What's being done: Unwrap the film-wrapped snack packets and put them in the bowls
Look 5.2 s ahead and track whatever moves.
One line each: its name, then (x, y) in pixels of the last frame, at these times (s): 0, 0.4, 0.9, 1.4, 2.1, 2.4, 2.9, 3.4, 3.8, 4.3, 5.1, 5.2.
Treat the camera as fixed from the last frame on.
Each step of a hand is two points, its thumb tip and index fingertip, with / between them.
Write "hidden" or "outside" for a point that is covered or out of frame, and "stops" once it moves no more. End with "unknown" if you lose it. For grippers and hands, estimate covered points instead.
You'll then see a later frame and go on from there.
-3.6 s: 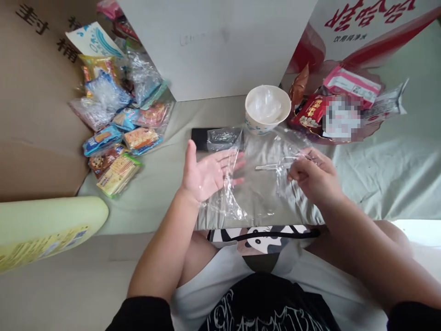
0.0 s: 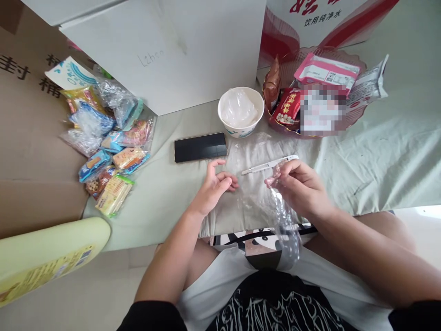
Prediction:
clear plastic film sheet: (265, 184) (270, 179) (250, 175) (243, 175) (245, 173) (245, 179) (253, 195) (246, 200) (249, 192) (255, 194) (249, 177) (251, 187)
left hand: (232, 177)/(225, 164) (233, 178)/(246, 164) (236, 184)/(222, 149) (229, 171)/(205, 146) (235, 177)/(234, 162) (234, 176)/(234, 174) (241, 189)/(242, 194) (230, 172)/(231, 174) (242, 182)/(242, 181) (227, 177)/(231, 186) (245, 186)/(241, 169) (258, 199)/(254, 176)
right hand: (278, 177)/(281, 180) (290, 188)/(297, 190) (266, 172)/(272, 172) (265, 176)/(266, 169) (264, 181)/(256, 167) (263, 183)/(256, 183) (273, 184)/(269, 189) (256, 192)/(265, 200) (258, 189)/(257, 191) (279, 179)/(274, 187) (259, 195)/(267, 201) (256, 206)/(265, 211)

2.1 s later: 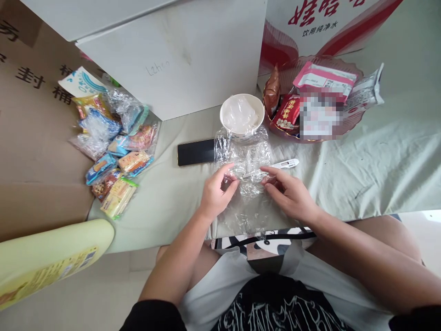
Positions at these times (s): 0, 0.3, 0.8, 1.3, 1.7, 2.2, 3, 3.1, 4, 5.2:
clear plastic film sheet: (247, 177) (247, 182) (255, 198) (248, 203) (251, 196) (257, 197) (251, 180) (253, 190) (255, 193) (250, 182)
left hand: (237, 180)/(236, 166) (236, 179)/(236, 178) (243, 192)/(243, 197) (233, 176)/(233, 177) (244, 185)/(244, 184) (229, 180)/(233, 189) (247, 190)/(242, 172) (259, 202)/(255, 179) (253, 192)/(243, 200) (234, 173)/(225, 180)
right hand: (266, 185)/(257, 171) (264, 186)/(257, 186) (274, 188)/(270, 192) (258, 195)/(267, 203) (260, 193)/(259, 194) (280, 182)/(275, 190) (260, 198)/(269, 204) (257, 209)/(266, 214) (257, 197)/(253, 184) (265, 184)/(263, 181)

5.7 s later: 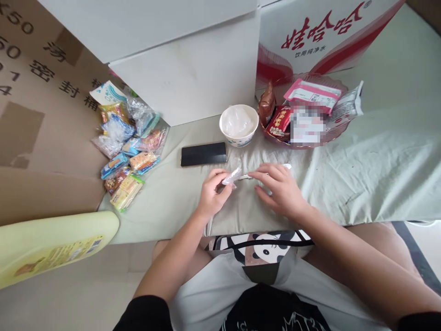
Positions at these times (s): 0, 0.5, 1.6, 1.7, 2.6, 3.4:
clear plastic film sheet: (232, 176) (232, 134) (296, 116) (292, 122) hidden (304, 129)
white utility knife: (265, 171) (274, 162) (336, 114) (335, 115) (333, 114) (263, 162)
left hand: (232, 182)/(233, 179) (235, 141)/(222, 137) (290, 130)/(290, 128) (290, 133)/(292, 132) (296, 140)/(297, 140) (239, 179)/(229, 191)
right hand: (256, 185)/(245, 175) (276, 166)/(272, 165) (336, 125)/(321, 123) (336, 126)/(321, 122) (334, 128)/(317, 126) (278, 171)/(264, 165)

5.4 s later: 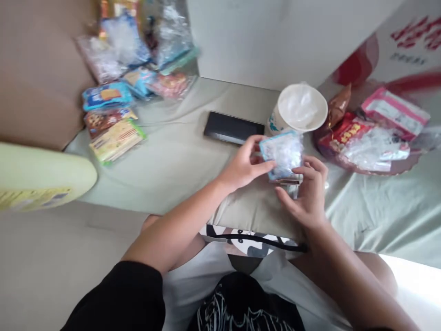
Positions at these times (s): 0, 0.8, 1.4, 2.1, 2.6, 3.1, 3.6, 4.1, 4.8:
clear plastic film wrapper: (283, 154) (305, 148) (313, 163) (306, 158) (300, 163) (297, 165) (297, 163) (298, 162) (300, 161)
white utility knife: hidden (294, 168) (307, 159) (321, 172) stops
blue snack packet: (281, 156) (280, 152) (280, 165) (271, 153) (270, 161) stops
left hand: (283, 164)/(270, 144) (282, 165)/(271, 141) (277, 176)/(270, 155) (264, 156)/(255, 141) (262, 154)/(259, 157) (262, 161)/(258, 160) (258, 151)/(253, 155) (252, 142)/(243, 134) (230, 120)/(224, 127)

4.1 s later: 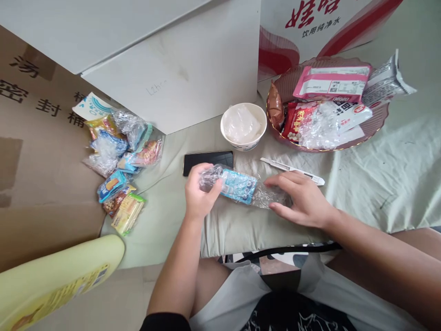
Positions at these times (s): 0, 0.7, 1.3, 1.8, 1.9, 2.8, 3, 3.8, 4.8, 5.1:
clear plastic film wrapper: (243, 188) (241, 189) (241, 182) (238, 201) (238, 199) (237, 209) (241, 213) (235, 208) (246, 193) (249, 195)
blue snack packet: (238, 186) (236, 188) (239, 194) (243, 204) (243, 205) (249, 215) (250, 217) (258, 222) (311, 209) (381, 122)
clear packet of orange pastry: hidden hidden hidden hidden hidden (245, 197) (241, 202) (253, 207) (316, 186) outside
left hand: (215, 176)/(209, 170) (187, 171)/(189, 175) (221, 182)/(211, 169) (220, 179)/(218, 185) (218, 179)/(216, 185) (230, 189)/(228, 198) (227, 185)/(223, 195) (224, 181)/(217, 192) (222, 176)/(215, 185) (217, 174)/(215, 184)
right hand: (269, 200)/(265, 189) (285, 174)/(283, 179) (268, 197)/(254, 189) (267, 230)/(268, 230) (265, 220)/(261, 218) (262, 218)/(261, 211) (261, 222)/(257, 208) (262, 216)/(253, 199) (296, 201)/(298, 164) (328, 141)/(366, 89)

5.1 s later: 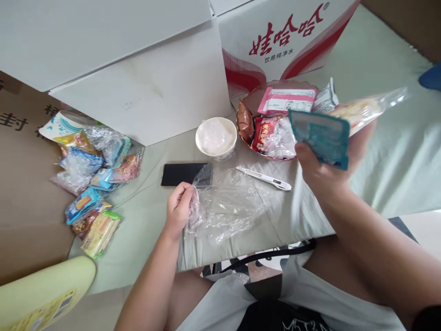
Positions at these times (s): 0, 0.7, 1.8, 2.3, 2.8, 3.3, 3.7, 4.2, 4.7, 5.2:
clear plastic film wrapper: (227, 204) (241, 208) (239, 211) (238, 211) (239, 210) (242, 208) (241, 210) (239, 213) stops
blue snack packet: (320, 139) hidden (262, 126) (262, 126) (262, 126) (262, 126) (262, 126) (262, 128) (271, 120) (246, 132)
clear packet of orange pastry: (365, 110) hidden (401, 80) (422, 90) (353, 117) (320, 123) (323, 128) (323, 123) stops
left hand: (195, 185)/(194, 195) (205, 190)/(204, 200) stops

